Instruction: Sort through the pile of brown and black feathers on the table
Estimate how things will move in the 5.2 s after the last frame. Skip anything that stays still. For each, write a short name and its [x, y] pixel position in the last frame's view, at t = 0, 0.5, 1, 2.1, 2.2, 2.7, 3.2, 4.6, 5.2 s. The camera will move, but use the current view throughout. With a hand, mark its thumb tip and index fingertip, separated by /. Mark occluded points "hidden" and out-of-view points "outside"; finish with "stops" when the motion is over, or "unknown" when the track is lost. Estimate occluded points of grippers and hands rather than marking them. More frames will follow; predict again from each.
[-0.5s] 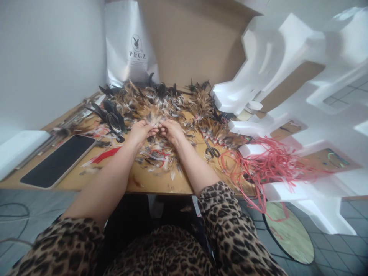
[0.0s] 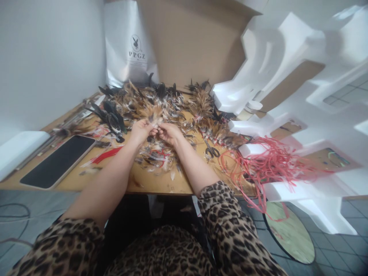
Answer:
bunch of brown feathers: [155, 117] [156, 117] [158, 119] [158, 116] [158, 116] [159, 117] [161, 118] [140, 112] [149, 113]
left hand: [158, 124]/[155, 125] [158, 126]/[157, 126] [160, 129]/[158, 131] [160, 129]/[160, 130] [160, 129]/[160, 132] [161, 132]/[161, 134] [162, 131]/[161, 134] [145, 117]/[146, 118] [154, 123]/[155, 123]
right hand: [156, 122]/[160, 126] [157, 121]/[163, 125] [161, 118]/[165, 122] [158, 122]/[165, 128] [158, 122]/[165, 128] [156, 125]/[163, 130] [156, 124]/[163, 129] [164, 129]/[166, 129] [166, 117]/[168, 123]

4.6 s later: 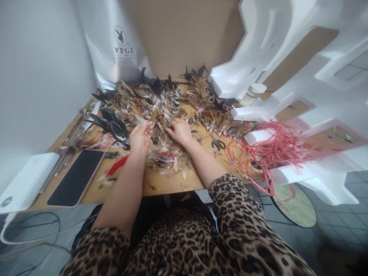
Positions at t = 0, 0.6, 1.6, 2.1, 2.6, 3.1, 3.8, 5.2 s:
bunch of brown feathers: [141, 117] [150, 117] [157, 119] [159, 120] [143, 119] [145, 117] [148, 117] [158, 125]
left hand: [147, 122]/[148, 122] [157, 126]/[158, 126] [162, 129]/[163, 130] [164, 131]/[163, 133] [150, 124]/[150, 124] [151, 124]/[151, 126] [155, 125]/[155, 126] [165, 134]/[163, 137]
right hand: [167, 129]/[169, 128] [169, 119]/[172, 124] [164, 125]/[168, 128] [163, 125]/[166, 128] [163, 134]/[165, 134] [169, 134]/[168, 135] [170, 134]/[169, 135] [169, 128]/[170, 128]

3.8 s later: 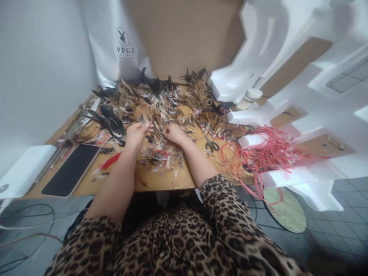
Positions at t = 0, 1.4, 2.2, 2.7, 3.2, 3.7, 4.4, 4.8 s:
bunch of brown feathers: [144, 116] [154, 124] [153, 120] stops
left hand: [150, 124]/[151, 125] [160, 133]/[158, 136] [157, 130]/[157, 129] [156, 129]/[157, 128] [155, 128]/[154, 127] [156, 128]/[156, 127] stops
right hand: [165, 133]/[164, 134] [164, 128]/[165, 128] [161, 121]/[162, 118] [161, 121]/[162, 118] [161, 118]/[161, 118] [157, 123]/[159, 125] [156, 125]/[157, 126] [161, 119]/[162, 125]

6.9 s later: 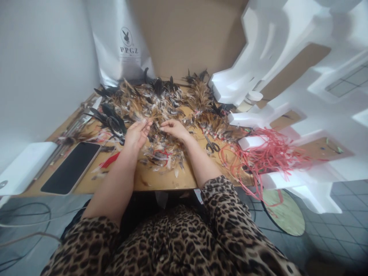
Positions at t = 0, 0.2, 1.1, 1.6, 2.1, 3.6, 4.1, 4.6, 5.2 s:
bunch of brown feathers: [142, 113] [145, 114] [149, 115] [156, 119] [144, 116] [152, 115] [154, 117] [151, 117] [148, 117]
left hand: [148, 121]/[148, 120] [151, 122]/[151, 121] [155, 124]/[155, 125] [161, 130]/[160, 131] [150, 123]/[151, 124] [157, 125]/[157, 126] [158, 127]/[158, 127] [155, 125]/[155, 127] [153, 124]/[153, 125]
right hand: [160, 128]/[161, 126] [157, 124]/[157, 124] [163, 119]/[165, 123] [160, 124]/[162, 127] [163, 136]/[162, 136] [161, 120]/[162, 125] [159, 122]/[162, 124] [159, 127]/[160, 128] [166, 135]/[166, 136]

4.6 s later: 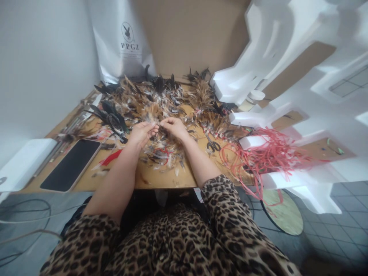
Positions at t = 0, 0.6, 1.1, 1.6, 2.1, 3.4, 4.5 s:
left hand: [156, 123]/[156, 125] [154, 122]/[154, 123] [158, 125]/[157, 126] [152, 121]/[151, 119] [156, 124]/[156, 123] stops
right hand: [161, 125]/[161, 126] [167, 134]/[167, 135] [164, 132]/[165, 131] [158, 124]/[160, 124] [161, 120]/[166, 125] [164, 144]/[163, 144] [163, 130]/[163, 129]

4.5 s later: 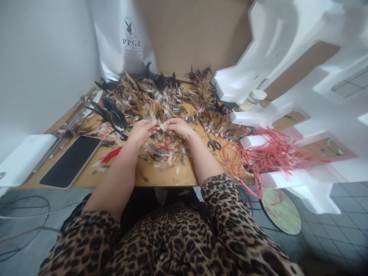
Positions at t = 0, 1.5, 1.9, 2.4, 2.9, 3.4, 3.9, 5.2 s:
right hand: [164, 128]/[164, 127] [162, 117]/[165, 120] [162, 119]/[164, 121] [161, 120]/[163, 122] [174, 115]/[174, 116] [174, 128]/[174, 127] [179, 119]/[179, 119] [165, 122]/[166, 123]

